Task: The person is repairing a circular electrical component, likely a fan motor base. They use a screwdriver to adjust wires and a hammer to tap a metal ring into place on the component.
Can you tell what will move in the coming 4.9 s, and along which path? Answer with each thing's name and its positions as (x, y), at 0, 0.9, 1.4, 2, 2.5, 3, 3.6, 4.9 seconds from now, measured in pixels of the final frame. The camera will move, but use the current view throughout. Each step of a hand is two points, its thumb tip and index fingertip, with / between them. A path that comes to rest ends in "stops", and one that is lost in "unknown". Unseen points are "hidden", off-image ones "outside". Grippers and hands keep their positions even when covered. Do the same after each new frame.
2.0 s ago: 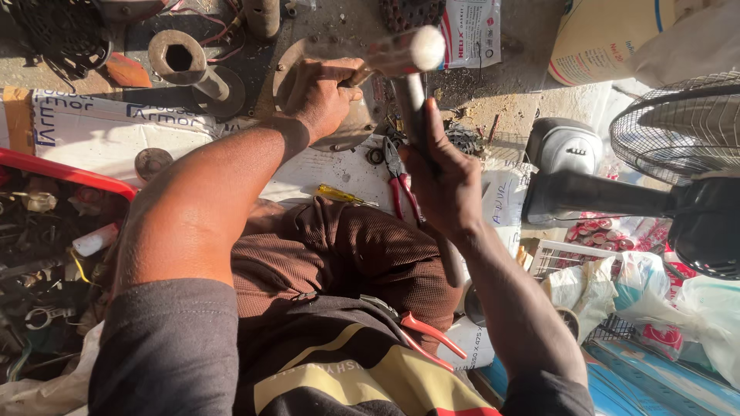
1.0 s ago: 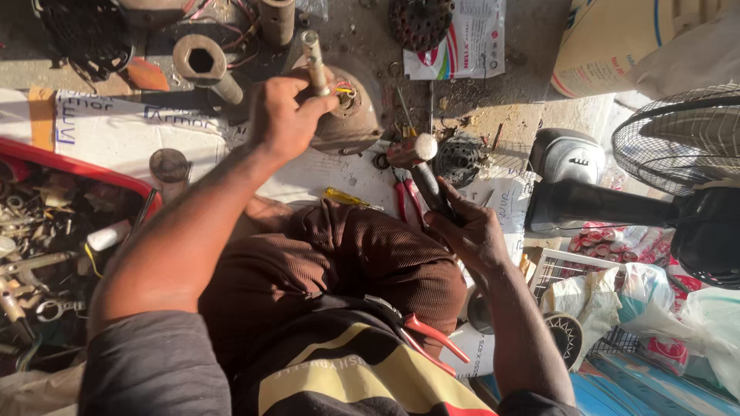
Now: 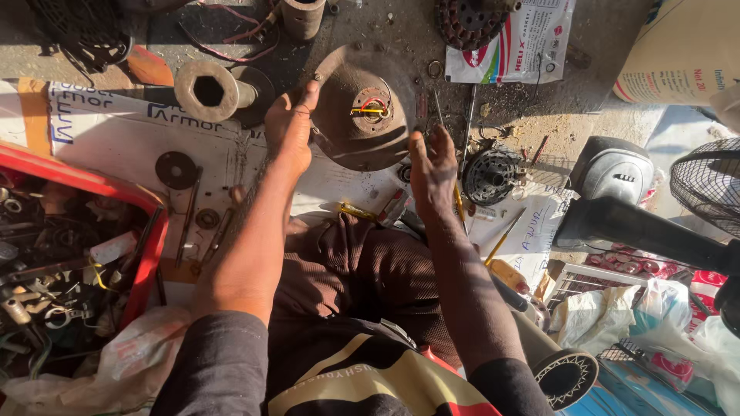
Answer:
round metal fan motor housing: (363, 109) (396, 134) (407, 144) (406, 150) (391, 177) (351, 179) (346, 174) (379, 150)
left hand: (314, 85)/(312, 85) (385, 137)/(381, 98) (403, 142)/(399, 107) (391, 150)/(391, 111) (387, 223)/(371, 155) (335, 187)/(333, 169) (328, 176)/(323, 154) (373, 158)/(363, 96)
right hand: (408, 141)/(430, 132) (391, 208)/(394, 184) (397, 182)/(385, 197) (389, 197)/(387, 188) (403, 147)/(428, 145) (420, 188)/(402, 181) (412, 173)/(404, 172) (380, 190)/(374, 205)

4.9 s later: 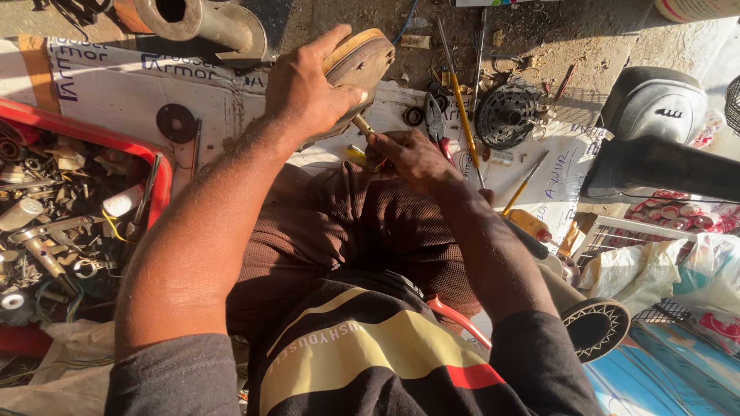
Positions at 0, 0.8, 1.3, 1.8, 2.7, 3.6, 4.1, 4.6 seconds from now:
round metal fan motor housing: (350, 76) (345, 82) (354, 90) (352, 87) (367, 68) (365, 69) (364, 69) (368, 62)
short yellow screwdriver: (356, 154) (356, 154) (360, 157) (364, 161) (442, 90) (431, 94) (420, 98) (410, 93)
left hand: (359, 96)/(343, 22) (363, 70)/(342, 20) (363, 60)/(315, 12) (361, 46)/(318, 16) (381, 86)/(362, 26) (379, 87)/(361, 27) (379, 84)/(359, 31) (375, 71)/(358, 32)
right hand: (373, 135)/(369, 153) (482, 144)/(484, 142) (358, 162)/(364, 161) (363, 167)/(368, 153) (446, 83)/(471, 61) (431, 84)/(458, 63) (427, 77)/(421, 78) (391, 89)/(385, 98)

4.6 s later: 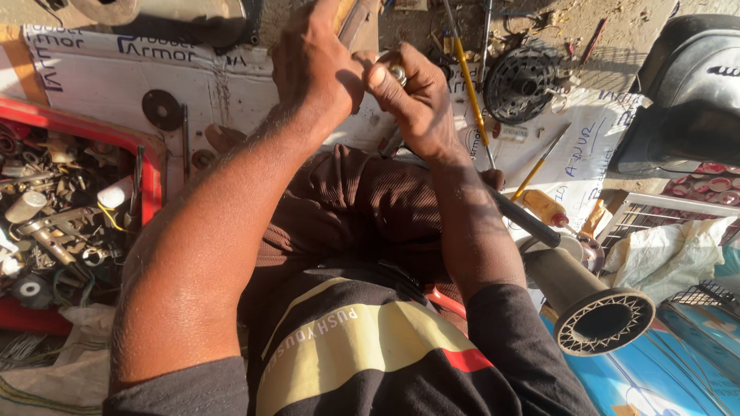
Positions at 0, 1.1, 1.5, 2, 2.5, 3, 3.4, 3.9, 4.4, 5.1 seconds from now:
round metal fan motor housing: (356, 35) (364, 42) (364, 42) (364, 45) (365, 36) (362, 40) (322, 64) (329, 52) (347, 35) (348, 30)
short yellow screwdriver: (395, 74) (472, 60) (448, 55) (446, 57) (445, 58) (419, 86) (399, 84) hidden hidden hidden
left hand: (366, 45)/outside (355, 64)/outside (371, 68)/outside (369, 62)/outside (378, 68)/outside (373, 67)/outside (336, 47)/outside (341, 47)/outside (356, 53)/outside (356, 43)/outside
right hand: (375, 70)/(373, 79) (519, 29)/(463, 46) (479, 32)/(437, 55) (438, 64)/(404, 90) (484, 23)/(448, 40) (429, 57)/(424, 58) (406, 69)/(404, 72) (366, 117)/(385, 78) (355, 89)/(372, 102) (361, 81)/(372, 107)

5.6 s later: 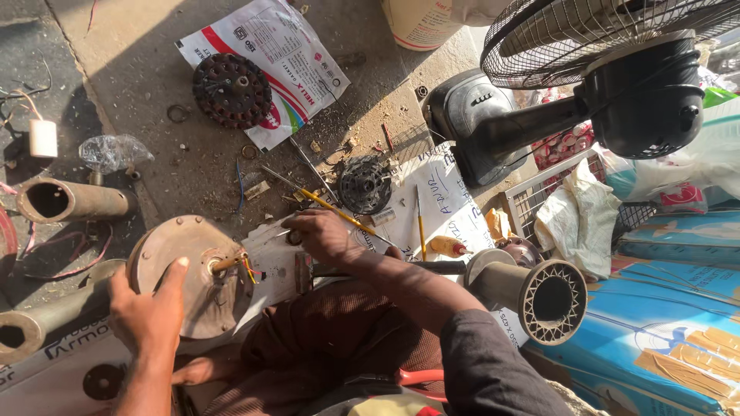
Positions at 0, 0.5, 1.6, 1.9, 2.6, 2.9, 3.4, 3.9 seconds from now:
hammer with black handle: (428, 268) (428, 268) (428, 268) (428, 268) (428, 268) (428, 268) (362, 260) (362, 299)
round metal fan motor housing: (191, 275) (207, 297) (209, 285) stops
short yellow screwdriver: hidden hidden (273, 274) (255, 269) (242, 284) (230, 296) (226, 295) (227, 285)
left hand: (182, 263)/(131, 261) (169, 316)/(171, 326) (233, 314)/(233, 310) (242, 310)/(243, 312) (212, 302)/(209, 286) (192, 294)/(209, 289) (172, 290)/(193, 302) (175, 285)/(185, 270)
right hand: (298, 228)/(285, 221) (361, 233)/(358, 218) (279, 277)/(261, 272) (262, 270)/(245, 269) (246, 292)/(245, 275) (285, 280)/(283, 256) (326, 280)/(316, 256) (302, 267)/(298, 259)

